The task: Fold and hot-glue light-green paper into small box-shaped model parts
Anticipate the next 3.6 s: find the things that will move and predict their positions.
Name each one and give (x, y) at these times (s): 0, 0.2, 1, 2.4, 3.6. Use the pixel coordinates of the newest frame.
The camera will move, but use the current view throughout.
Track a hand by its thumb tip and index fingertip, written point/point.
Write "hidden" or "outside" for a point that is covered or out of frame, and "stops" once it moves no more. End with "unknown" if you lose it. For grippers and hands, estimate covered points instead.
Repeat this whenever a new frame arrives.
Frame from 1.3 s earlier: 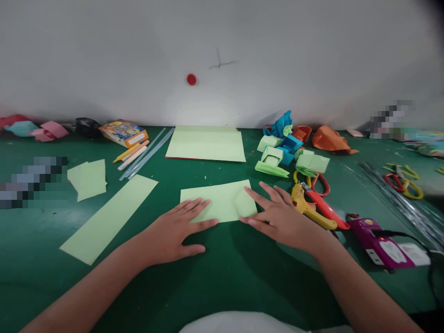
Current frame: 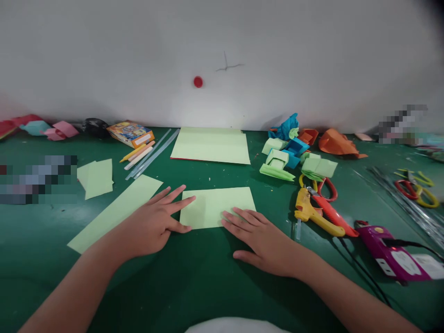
left hand: (167, 226)/(193, 233) (163, 226)/(189, 234) (167, 221)/(175, 223) (171, 208)/(189, 206) (204, 221)/(211, 202)
right hand: (233, 256)/(221, 222) (233, 256)/(221, 223) (231, 250)/(219, 226) (270, 236)/(259, 230) (240, 259)/(231, 245)

